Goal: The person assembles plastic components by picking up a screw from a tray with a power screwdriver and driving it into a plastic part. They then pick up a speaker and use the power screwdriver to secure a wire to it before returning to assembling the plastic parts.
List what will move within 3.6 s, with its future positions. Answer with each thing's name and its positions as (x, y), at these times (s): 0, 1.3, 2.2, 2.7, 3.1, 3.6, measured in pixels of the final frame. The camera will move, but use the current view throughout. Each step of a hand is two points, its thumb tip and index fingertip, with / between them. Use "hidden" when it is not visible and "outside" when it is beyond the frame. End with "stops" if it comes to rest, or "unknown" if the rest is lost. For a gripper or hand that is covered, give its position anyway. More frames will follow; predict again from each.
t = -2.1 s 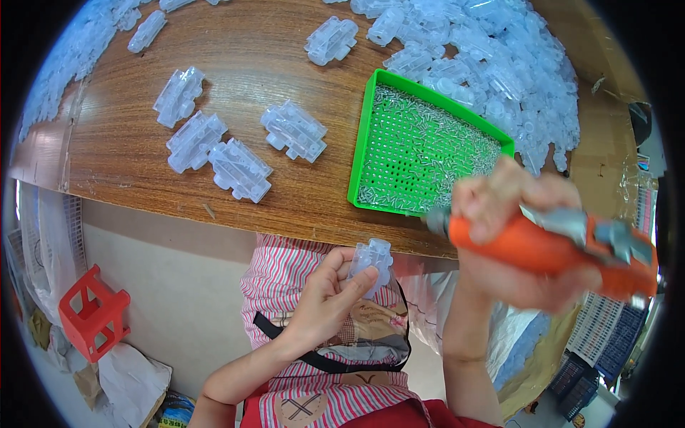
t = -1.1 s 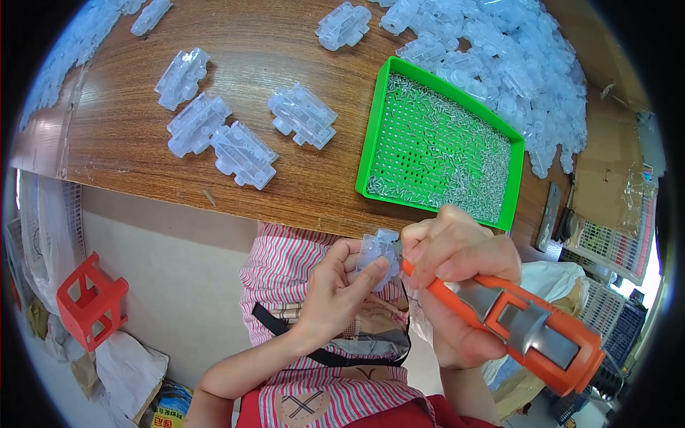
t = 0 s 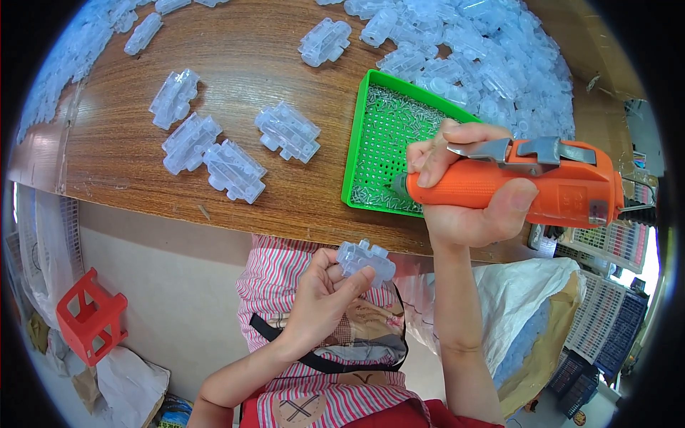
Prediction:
orange power screwdriver: (514, 184) (480, 303) (593, 167) hidden hidden hidden
translucent plastic part: (366, 262) (365, 258) (375, 273) (413, 252) (455, 241) (444, 238)
left hand: (366, 270)/(356, 258) (372, 270)/(356, 259) (371, 289)/(366, 251) (399, 279)/(409, 207) (404, 258)/(414, 184) (405, 231)/(408, 200)
right hand: (546, 199)/(455, 128) (457, 327)/(430, 265) (612, 181)/(544, 97) (473, 266)/(525, 201) (469, 264)/(478, 216) (439, 287)/(476, 214)

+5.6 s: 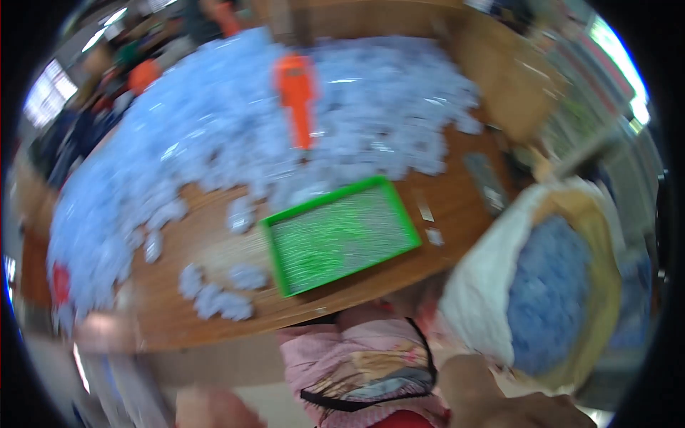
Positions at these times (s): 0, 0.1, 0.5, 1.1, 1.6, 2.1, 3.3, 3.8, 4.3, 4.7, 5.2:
orange power screwdriver: (296, 98) (296, 98) (296, 98) (296, 98) (296, 98) (281, 128) (242, 254) (228, 281) (249, 299) (262, 313) (227, 277)
translucent plastic part: (247, 277) (247, 277) (247, 277) (281, 287) (311, 325) (329, 329) (334, 323) (331, 324) (333, 323) (331, 323) (334, 330)
left hand: outside (203, 356)/(200, 332) (259, 290)/(245, 256) (284, 301)/(269, 285) (317, 335)/(320, 316) (335, 329)/(344, 323) (341, 328)/(348, 320) (341, 326)/(348, 320) (341, 325)/(349, 319) (340, 326)/(347, 321) (340, 333)/(346, 322)
right hand: (559, 343)/(541, 376) (468, 391)/(452, 415) (457, 339)/(415, 365) (315, 299)/(314, 264) (328, 258)/(331, 226) (310, 126)/(313, 100) (305, 235)/(293, 230) (331, 274)/(289, 250) (318, 334)/(299, 298) (307, 351)/(303, 312) (333, 246)/(291, 222)

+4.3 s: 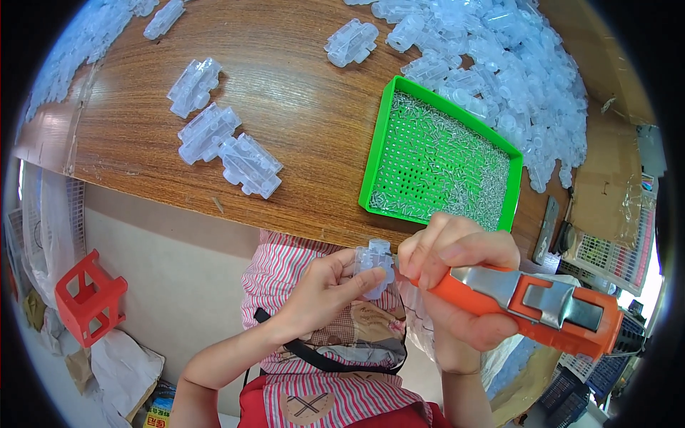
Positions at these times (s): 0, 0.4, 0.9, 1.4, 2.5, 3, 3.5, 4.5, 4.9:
orange power screwdriver: (516, 302) (483, 324) (573, 238) (525, 180) (495, 295) (475, 319) (534, 198) (520, 308) (499, 308)
translucent plastic part: (374, 266) (369, 264) (371, 277) (368, 268) (372, 260) (362, 257) (367, 275) (369, 263) (370, 263)
left hand: (377, 273)/(382, 264) (373, 271)/(379, 266) (373, 283)/(375, 266) (367, 276)/(364, 259) (375, 269)/(365, 255) (371, 266)/(363, 252) (370, 287)/(364, 262) (378, 271)/(382, 263) (378, 271)/(382, 263)
right hand: (501, 363)/(444, 258) (447, 374)/(417, 274) (584, 258)/(531, 148) (529, 189)/(459, 127) (499, 353)/(442, 251) (440, 363)/(403, 252) (543, 217)/(472, 139) (537, 368)/(488, 263) (475, 357)/(436, 260)

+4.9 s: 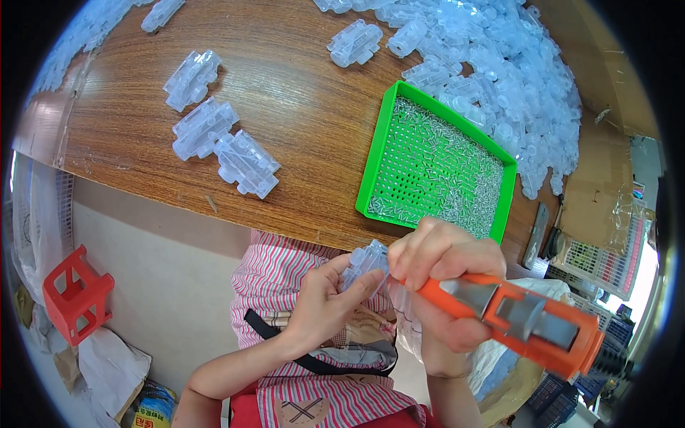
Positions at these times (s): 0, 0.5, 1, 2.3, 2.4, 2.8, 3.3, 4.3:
orange power screwdriver: (503, 312) (504, 307) (582, 143) (600, 93) stops
translucent plastic part: (366, 266) (362, 263) (398, 272) (550, 353) (554, 373) hidden hidden hidden
left hand: (373, 274)/(377, 266) (372, 271)/(375, 262) (393, 299)/(415, 253) (384, 238)/(427, 191) (368, 230)/(419, 184) (367, 216)/(366, 200) (361, 215)/(342, 198) unknown
right hand: (479, 359)/(439, 265) (467, 332)/(424, 227) (559, 146)/(545, 109) (542, 358)/(557, 357) (553, 380)/(563, 387) (471, 243)/(506, 233) (452, 223)/(474, 203) (464, 197)/(466, 182)

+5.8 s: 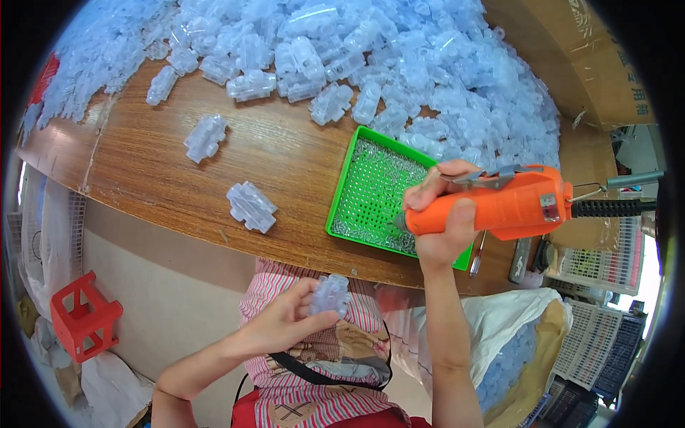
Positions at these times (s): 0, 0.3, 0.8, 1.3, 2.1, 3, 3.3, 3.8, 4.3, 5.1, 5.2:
orange power screwdriver: (489, 207) (469, 200) (461, 198) (456, 286) (424, 307) (453, 217) (452, 217) (449, 264) (410, 291) (475, 256) (467, 229)
translucent plastic part: (330, 296) (351, 291) (351, 289) (352, 288) (355, 289) (347, 297) (350, 293) (355, 285) (355, 285) (358, 295) (355, 301)
left hand: (332, 316)/(332, 294) (353, 306)/(355, 290) (354, 302)/(355, 287) (356, 299)/(356, 287) (358, 300)/(356, 286) (349, 308)/(346, 289) (352, 302)/(351, 286) (358, 293)/(363, 284) (360, 293)/(363, 286) (361, 300)/(361, 285) (358, 308)/(353, 292)
right hand: (466, 204)/(444, 164) (442, 197)/(422, 164) (438, 196)/(420, 165) (492, 321)/(456, 241) (405, 337)/(395, 282) (447, 221)/(423, 176) (445, 221)/(420, 178) (496, 305)/(454, 223) (424, 331)/(396, 265) (492, 265)/(454, 200) (468, 234)/(441, 185)

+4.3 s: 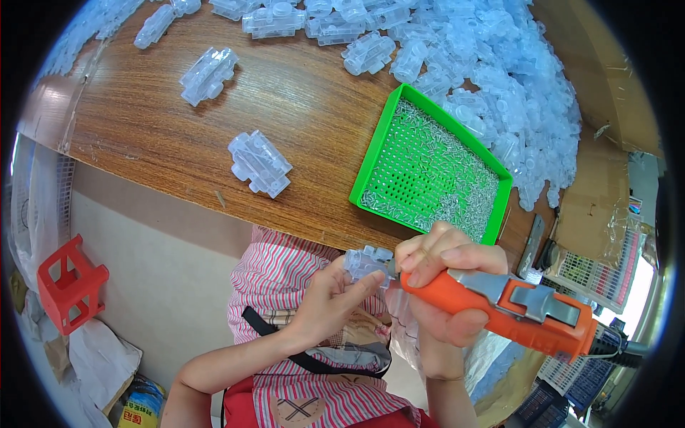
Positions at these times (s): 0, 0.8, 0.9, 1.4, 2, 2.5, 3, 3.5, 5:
orange power screwdriver: (498, 305) (547, 256) (534, 226) (522, 221) (546, 289) (508, 302) (493, 319) (584, 209) (645, 210)
translucent plastic part: (369, 264) (373, 277) (369, 283) (361, 274) (365, 269) (369, 269) (372, 269) (378, 286) (520, 329)
left hand: (376, 275)/(378, 266) (378, 283)/(376, 266) (373, 292)/(368, 272) (365, 283)/(353, 268) (372, 277)/(359, 265) (375, 278)/(360, 263) (377, 280)/(361, 263) (364, 293)/(372, 264) (512, 352)/(533, 318)
right hand: (478, 342)/(446, 257) (550, 272)/(518, 190) (530, 232)/(499, 169) (506, 218)/(480, 164) (556, 319)/(539, 222) (496, 338)/(466, 249) (455, 343)/(443, 269) (584, 209)/(561, 154) (509, 347)/(522, 336)

